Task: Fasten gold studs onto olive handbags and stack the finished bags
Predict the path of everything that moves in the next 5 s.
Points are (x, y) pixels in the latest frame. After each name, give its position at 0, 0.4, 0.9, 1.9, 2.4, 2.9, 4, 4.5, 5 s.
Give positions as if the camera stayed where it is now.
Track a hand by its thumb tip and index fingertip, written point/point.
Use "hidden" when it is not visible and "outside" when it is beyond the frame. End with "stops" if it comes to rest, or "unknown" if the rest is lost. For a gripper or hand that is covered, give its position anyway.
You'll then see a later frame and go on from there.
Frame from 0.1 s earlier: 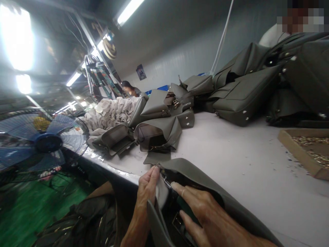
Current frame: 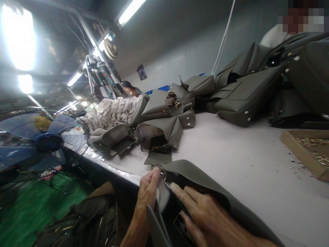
olive handbag: (188, 213) (194, 212) (202, 217) (196, 201) (195, 203) (193, 200) (212, 203) (199, 203) (206, 203)
green-handled metal tool: (180, 202) (199, 176) (185, 166) (183, 161) (182, 159) (182, 160) (200, 149) (208, 166) (199, 157)
right hand: (187, 214)/(169, 186) (193, 176)/(187, 158) (178, 165)/(176, 150) (178, 162)/(177, 148) (178, 162)/(177, 148) (178, 162)/(176, 148) (197, 154)/(185, 145) (203, 171)/(187, 161) (190, 159)/(189, 164)

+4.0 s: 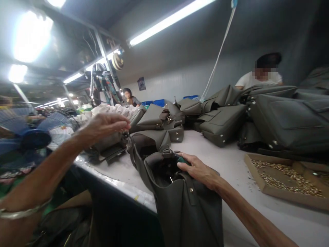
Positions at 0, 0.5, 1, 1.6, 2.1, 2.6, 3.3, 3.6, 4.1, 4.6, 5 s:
olive handbag: (185, 202) (175, 202) (180, 201) (175, 200) (176, 209) (176, 212) (177, 218) (175, 221) (176, 224) (176, 220) (178, 215)
green-handled metal tool: (181, 160) (185, 173) (179, 165) (175, 170) (179, 193) (178, 191) (180, 202) (173, 204) (169, 207) (171, 207) (174, 204)
left hand: (141, 147)/(144, 141) (165, 172)/(169, 160) (164, 166)/(165, 157) (158, 157)/(160, 156) (157, 164)/(159, 163) (159, 164)/(158, 164) (159, 168)/(158, 167) (157, 170)/(155, 167) unknown
right hand: (179, 163)/(171, 156) (181, 176)/(170, 168) (173, 166)/(171, 170) (173, 176)/(167, 164) (176, 195)/(168, 182) (180, 194)/(172, 186) (182, 203)/(172, 190) (178, 213)/(168, 194) (170, 212)/(163, 190) (173, 213)/(162, 190) (171, 207)/(168, 189)

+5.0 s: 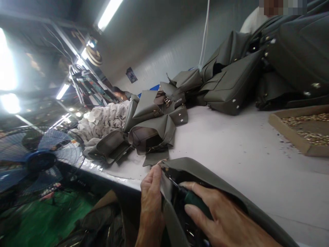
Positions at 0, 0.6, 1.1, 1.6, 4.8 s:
green-handled metal tool: (192, 199) (190, 196) (197, 198) (199, 202) hidden
left hand: (161, 162)/(169, 163) (159, 162)/(167, 166) (162, 162)/(170, 162) (166, 163)/(170, 159) (120, 169)/(132, 193)
right hand: (189, 203)/(181, 182) (201, 204)/(178, 182) (208, 209)/(181, 182) (212, 204)/(184, 180) unknown

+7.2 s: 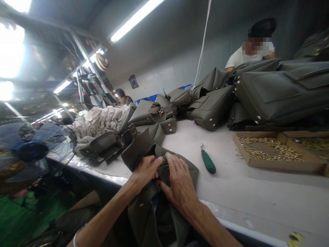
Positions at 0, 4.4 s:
olive handbag: (159, 199) (165, 182)
left hand: (163, 157)/(158, 168) (170, 156)/(169, 165)
right hand: (163, 179)/(165, 156) (190, 157)/(190, 161)

